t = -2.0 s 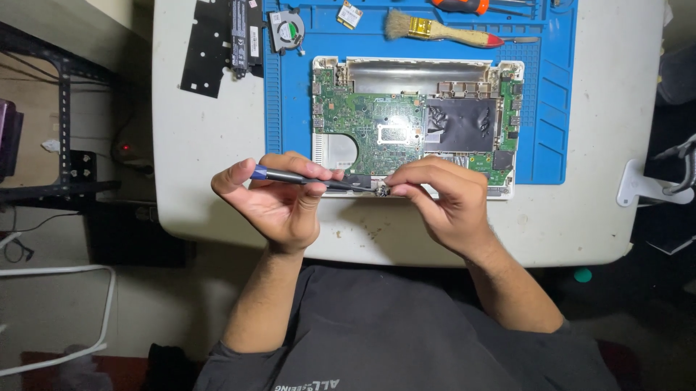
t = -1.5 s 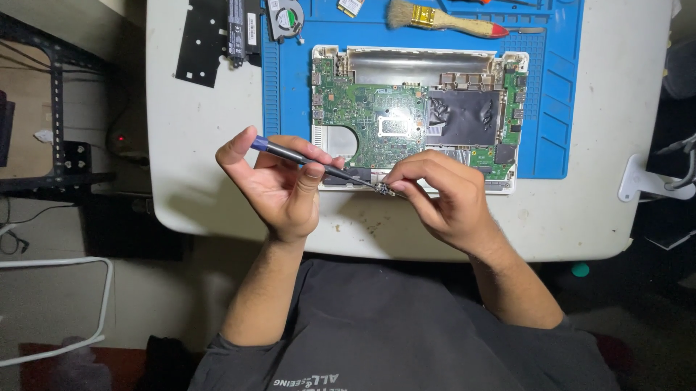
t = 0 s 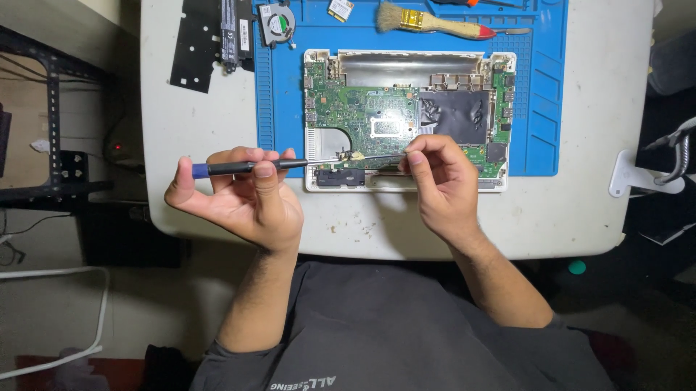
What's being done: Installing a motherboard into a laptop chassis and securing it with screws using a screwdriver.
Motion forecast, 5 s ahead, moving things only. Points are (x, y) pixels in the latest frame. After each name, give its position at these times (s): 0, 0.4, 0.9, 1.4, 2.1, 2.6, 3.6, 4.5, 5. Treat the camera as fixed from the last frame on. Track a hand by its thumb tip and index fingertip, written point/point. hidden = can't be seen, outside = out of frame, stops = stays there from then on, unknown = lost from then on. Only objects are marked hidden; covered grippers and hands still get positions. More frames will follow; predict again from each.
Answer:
black precision screwdriver with blue cap: (296, 163) (296, 161) (296, 174) (291, 179) (346, 119) (361, 125) hidden hidden hidden
left hand: (259, 160)/(177, 163) (258, 158)/(176, 160) (277, 175)/(179, 181) (286, 179)/(181, 186) (365, 125)/(343, 88) (376, 130)/(365, 100) (385, 163)/(402, 158) (386, 169)/(399, 159) (375, 165)/(397, 160)
right hand: (412, 149)/(408, 149) (411, 152)/(407, 152) (409, 154)/(411, 155) (394, 160)/(392, 158) (363, 162)/(367, 161) (367, 160)/(369, 160) (370, 168)/(369, 142) (378, 168)/(374, 173) (377, 159)/(384, 160)

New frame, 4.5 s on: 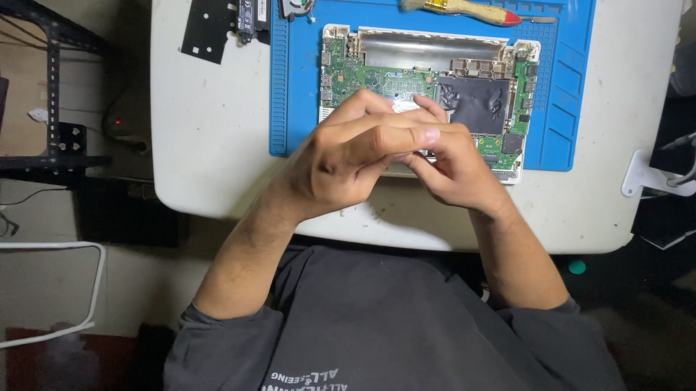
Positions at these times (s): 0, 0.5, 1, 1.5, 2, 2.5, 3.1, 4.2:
black precision screwdriver with blue cap: hidden hidden hidden (298, 94) (290, 71) (299, 69) hidden (328, 68)
left hand: (409, 149)/(428, 135) (398, 144)/(426, 137) (401, 142)/(429, 142) (291, 90)/(250, 61) (283, 67)/(261, 38) (289, 66)/(281, 38) (330, 75)/(330, 54) (325, 77)/(329, 44)
right hand: (397, 151)/(392, 156) (396, 141)/(403, 143) (389, 158)/(402, 107) (382, 154)/(382, 119) (376, 156)/(371, 126) (377, 156)/(372, 126) stops

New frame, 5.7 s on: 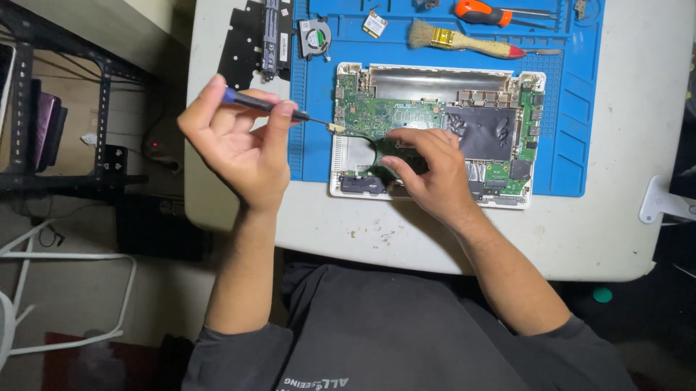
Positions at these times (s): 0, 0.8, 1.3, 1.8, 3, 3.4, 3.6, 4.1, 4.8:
black precision screwdriver with blue cap: (294, 113) (245, 124) (243, 128) (274, 131) (314, 165) (289, 153) (275, 148) (263, 159) (313, 196)
left hand: (286, 106)/(219, 87) (216, 117)/(157, 120) (214, 120)/(156, 121) (251, 122)/(198, 115) (339, 156)/(293, 166) (308, 147)/(246, 144) (253, 137)/(182, 139) (224, 149)/(155, 148) (288, 205)/(208, 229)
right hand: (382, 162)/(390, 139) (347, 134)/(346, 137) (344, 127)/(344, 124) (333, 148)/(343, 130) (348, 154)/(346, 153) (382, 136)/(385, 133) (408, 139)/(413, 136) (414, 160)/(412, 152) (433, 165)/(424, 160)

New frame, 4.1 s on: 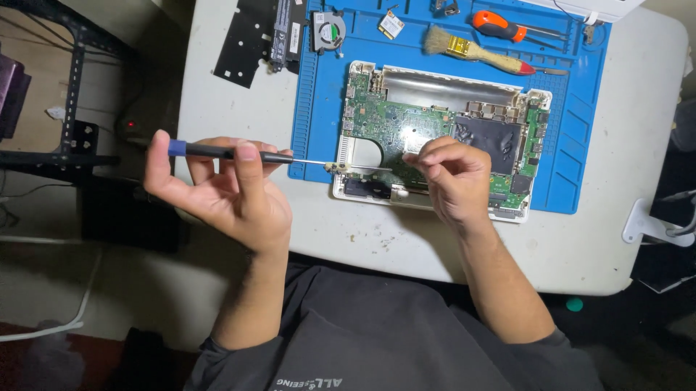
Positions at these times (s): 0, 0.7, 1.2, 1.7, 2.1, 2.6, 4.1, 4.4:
black precision screwdriver with blue cap: (281, 159) (343, 204) (356, 202) (342, 183) (338, 108) (344, 89) hidden hidden
left hand: (241, 145)/(164, 139) (310, 212)/(234, 237) (321, 214)/(251, 240) (320, 203)/(226, 236) (357, 106)/(333, 82) (358, 85)/(350, 59) (375, 111)/(372, 91) (368, 114)/(378, 100)
right hand: (429, 169)/(427, 161) (448, 176)/(439, 171) (452, 172)/(440, 169) (432, 159)/(417, 122) (351, 144)/(358, 111) (343, 130)/(361, 112) (357, 113)/(362, 114) (353, 127)/(351, 115)

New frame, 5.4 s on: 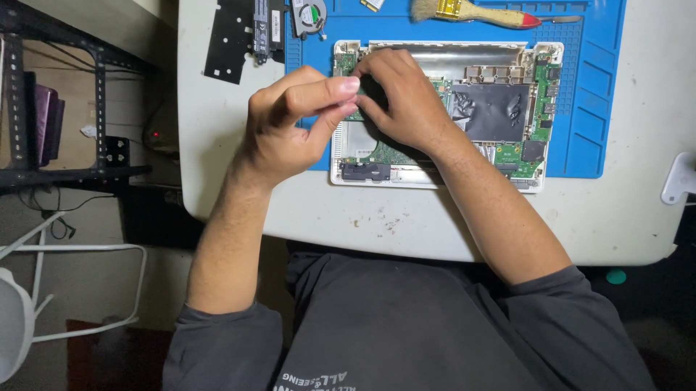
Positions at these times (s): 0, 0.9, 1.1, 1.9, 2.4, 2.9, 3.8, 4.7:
black precision screwdriver with blue cap: hidden (215, 118) (189, 104) (256, 114) (286, 101) (299, 111) stops
small silver laptop cooling fan: (309, 14) (309, 14) (309, 14) (309, 14) (309, 14) (309, 14) (328, 37) (361, 139)
left hand: (352, 98)/(343, 89) (223, 86)/(144, 77) (171, 95)/(123, 106) (279, 139)/(278, 136) (298, 134)/(292, 128) (315, 66)/(299, 31) (339, 67)/(323, 23) (359, 160)/(367, 124)
right hand: (357, 97)/(358, 79) (337, 121)/(338, 78) (339, 119)/(336, 60) (521, 55)/(525, 78) (561, 64)/(555, 69) (524, 77)/(535, 67) (522, 79)/(530, 72) (489, 90)/(498, 83)

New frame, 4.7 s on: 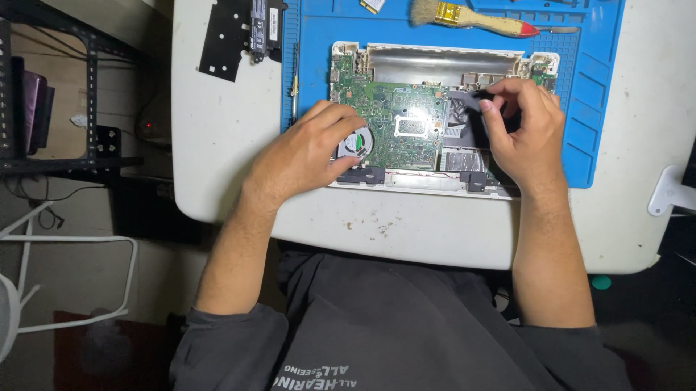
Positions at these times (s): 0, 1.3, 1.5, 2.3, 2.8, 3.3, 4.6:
black precision screwdriver with blue cap: (295, 103) (295, 103) (295, 103) (277, 122) (252, 137) (252, 186) (306, 193)
left hand: (353, 162)/(361, 127) (356, 157)/(360, 131) (357, 158)/(363, 131) (297, 162)/(282, 161) (246, 166)/(248, 162) (243, 187)/(268, 182) (259, 214)/(277, 206)
right hand: (483, 98)/(492, 91) (474, 102)/(483, 95) (468, 106)/(475, 98) (380, 169)/(349, 153) (380, 156)/(373, 130) (369, 144)/(366, 150) (423, 145)/(432, 125)

